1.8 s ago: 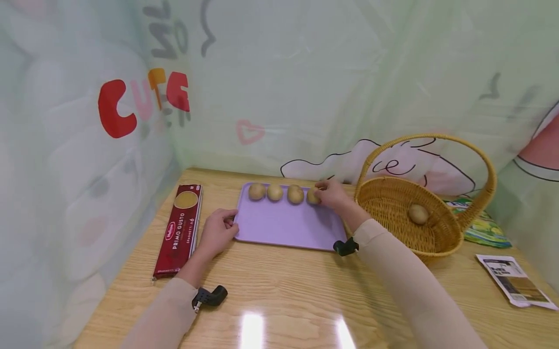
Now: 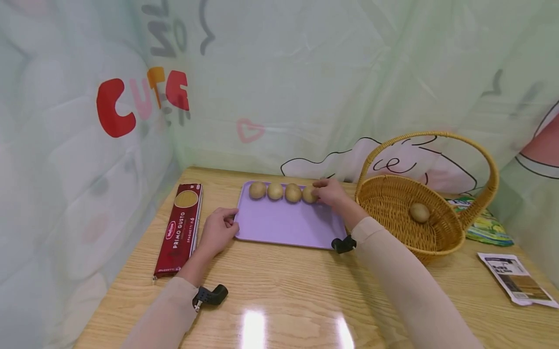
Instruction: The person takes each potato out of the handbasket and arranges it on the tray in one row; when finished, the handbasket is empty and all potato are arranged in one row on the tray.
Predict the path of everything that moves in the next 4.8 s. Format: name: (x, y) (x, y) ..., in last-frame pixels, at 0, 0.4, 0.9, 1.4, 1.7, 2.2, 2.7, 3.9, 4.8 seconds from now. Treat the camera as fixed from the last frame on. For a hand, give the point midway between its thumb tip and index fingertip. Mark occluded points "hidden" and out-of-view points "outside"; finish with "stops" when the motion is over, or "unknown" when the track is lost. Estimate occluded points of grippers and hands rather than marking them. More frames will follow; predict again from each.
brown potato: (419, 212) (419, 212) (419, 212) (419, 212) (419, 212) (419, 212) (418, 210) (407, 209) (370, 197)
right hand: (326, 187) (329, 187) (344, 186) (378, 179) (393, 177) (416, 186) (422, 204) (411, 206) (377, 193)

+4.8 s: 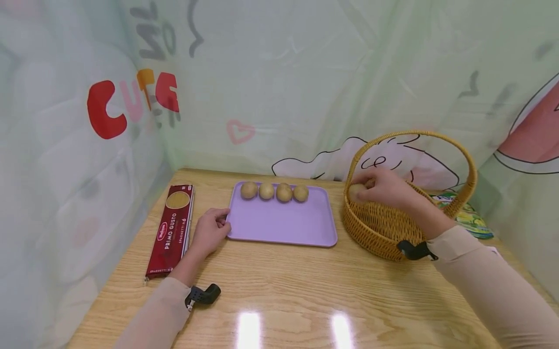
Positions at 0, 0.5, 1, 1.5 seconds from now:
brown potato: (357, 194) (338, 187) (314, 188) hidden
right hand: (365, 190) (346, 182) (326, 183) unknown

